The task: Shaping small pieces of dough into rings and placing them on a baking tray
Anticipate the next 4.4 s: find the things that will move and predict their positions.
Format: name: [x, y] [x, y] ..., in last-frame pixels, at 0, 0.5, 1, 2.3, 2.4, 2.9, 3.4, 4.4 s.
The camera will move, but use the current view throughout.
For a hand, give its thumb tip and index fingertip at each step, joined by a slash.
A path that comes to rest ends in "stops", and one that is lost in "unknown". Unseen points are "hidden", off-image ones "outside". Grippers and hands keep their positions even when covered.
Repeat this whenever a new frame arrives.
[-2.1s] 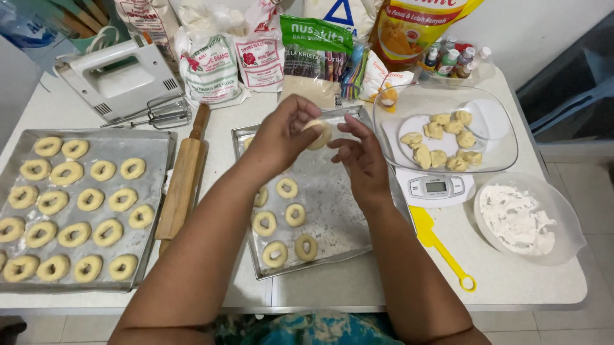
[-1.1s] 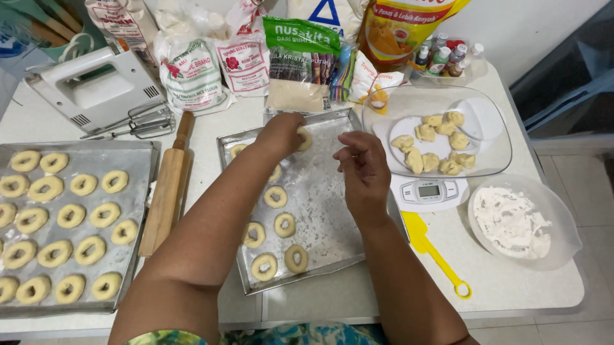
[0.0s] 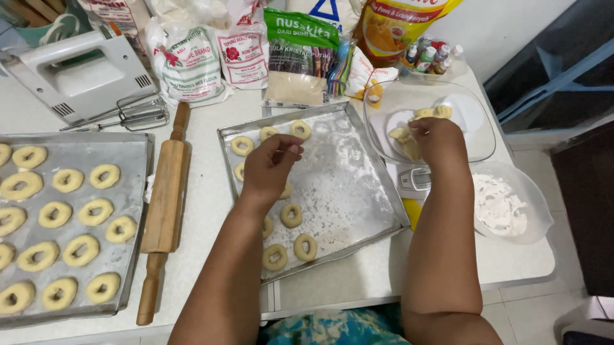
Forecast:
small pale dough piece: [400, 134] [398, 117] [305, 156] [310, 156] [317, 154] [303, 157] [301, 153] [314, 161]
left hand: [293, 148]/[301, 143] [295, 150]/[304, 144] [315, 163]/[309, 148] [304, 158]/[305, 149] [307, 160]/[308, 153] [304, 162]/[307, 150] [300, 152]/[293, 151] [313, 163]/[315, 152]
right hand: [416, 135]/[410, 128] [406, 117]/[404, 112] [312, 154]/[313, 152] [320, 153]/[318, 147] [323, 154]/[326, 143] [315, 158]/[311, 155] [314, 166]/[307, 154] [323, 157]/[317, 158]

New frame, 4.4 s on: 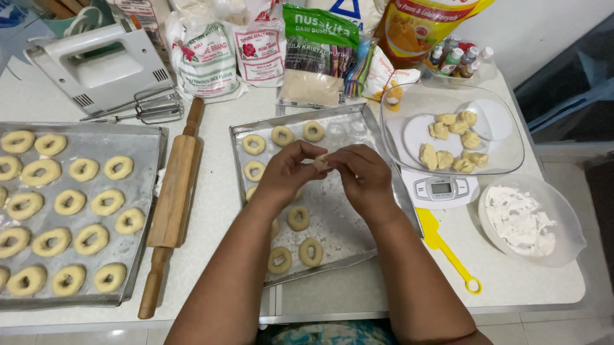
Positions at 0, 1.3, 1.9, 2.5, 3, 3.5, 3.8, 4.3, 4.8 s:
left hand: [323, 163]/[325, 153] [324, 162]/[322, 152] [326, 166]/[322, 151] [326, 169]/[321, 156] [325, 164]/[320, 141] [324, 158]/[330, 148] [325, 165]/[323, 154] [326, 164]/[323, 156] [321, 161]/[322, 160]
right hand: [333, 158]/[327, 159] [330, 160]/[327, 158] [334, 157]/[331, 153] [321, 170]/[326, 151] [327, 163]/[346, 137] [333, 158]/[337, 158] [329, 162]/[325, 165] [335, 160]/[334, 162] [324, 169]/[332, 144]

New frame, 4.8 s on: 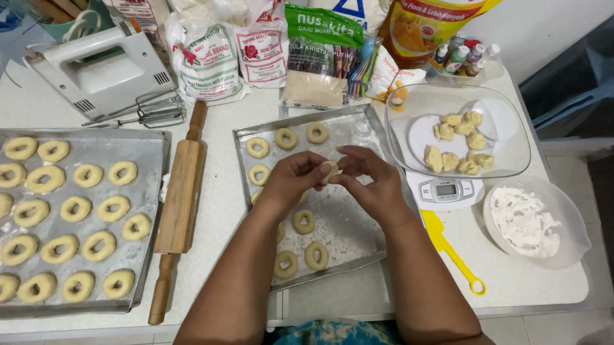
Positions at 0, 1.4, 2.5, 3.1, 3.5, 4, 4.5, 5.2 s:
small pale dough piece: [329, 172] [331, 169] [332, 159] [332, 165] [335, 165] stops
left hand: [329, 167]/[330, 165] [327, 164]/[328, 161] [333, 166]/[330, 156] [334, 170]/[328, 166] [331, 166]/[330, 168] [335, 173]/[329, 176] [337, 171]/[333, 182] [331, 164]/[332, 176]
right hand: [332, 175]/[340, 151] [334, 162]/[337, 166] [332, 169]/[336, 151] [338, 166]/[339, 164] [338, 170]/[337, 168] [339, 171]/[338, 172] [336, 172]/[340, 172] [341, 160]/[339, 164]

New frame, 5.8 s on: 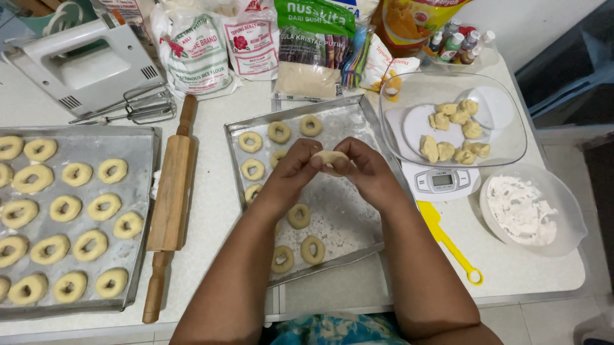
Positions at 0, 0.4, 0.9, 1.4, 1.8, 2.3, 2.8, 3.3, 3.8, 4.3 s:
small pale dough piece: [332, 162] [333, 160] [333, 156] [327, 163] [329, 163] [330, 161] [333, 158] [333, 150] [323, 157] [324, 160]
left hand: [318, 154]/[322, 168] [323, 158]/[321, 172] [331, 170]/[329, 156] [331, 165]/[324, 158] [334, 164]/[326, 160] [332, 166]/[326, 167] [328, 166]/[329, 159] [313, 147]/[323, 153] [316, 147]/[324, 154] [307, 145]/[316, 157]
right hand: [333, 157]/[330, 160] [332, 157]/[330, 158] [337, 160]/[343, 136] [332, 170]/[332, 141] [337, 163]/[332, 137] [335, 159]/[332, 140] [338, 153]/[340, 132] [330, 160]/[334, 144] [327, 155]/[325, 153] [327, 159]/[327, 161]

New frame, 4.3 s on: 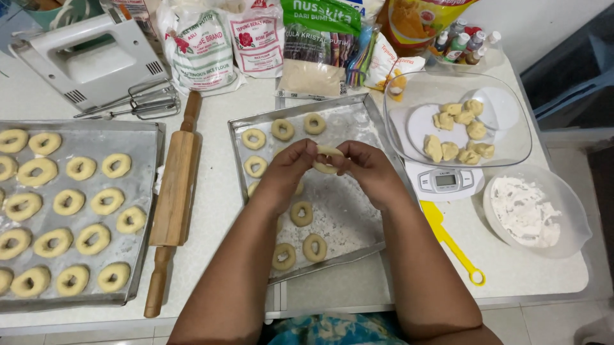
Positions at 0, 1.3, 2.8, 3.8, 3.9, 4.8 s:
small pale dough piece: [328, 159] [333, 157] [299, 144] [353, 120] stops
left hand: [312, 143]/[320, 156] [338, 173]/[328, 151] [301, 148]/[301, 131] [353, 116]/[358, 108] [353, 115]/[358, 105] [279, 114]/[282, 101]
right hand: [332, 158]/[331, 160] [336, 149]/[334, 150] [408, 127]/[407, 121] [516, 154]/[527, 152] [517, 153]/[526, 151] [449, 146]/[451, 131]

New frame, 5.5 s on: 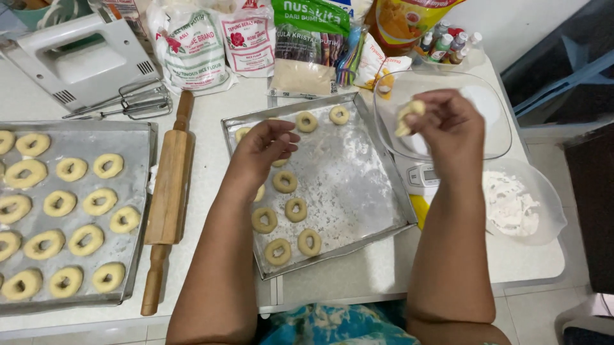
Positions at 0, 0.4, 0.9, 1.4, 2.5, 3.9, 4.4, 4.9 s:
small pale dough piece: [410, 117] [305, 149] [314, 152] [318, 150] [324, 151] stops
left hand: [288, 137]/[292, 125] [319, 148]/[324, 133] [312, 149]/[321, 137] [323, 156]/[318, 139] [323, 153]/[319, 150] [319, 151]/[318, 143] [320, 156]/[319, 142] [321, 154]/[324, 139]
right hand: [405, 115]/[419, 96] [320, 157]/[310, 140] [320, 159]/[323, 137] [327, 149]/[327, 140] [335, 147]/[332, 144] [337, 150]/[334, 148] [326, 155]/[338, 141] [339, 147]/[333, 145]

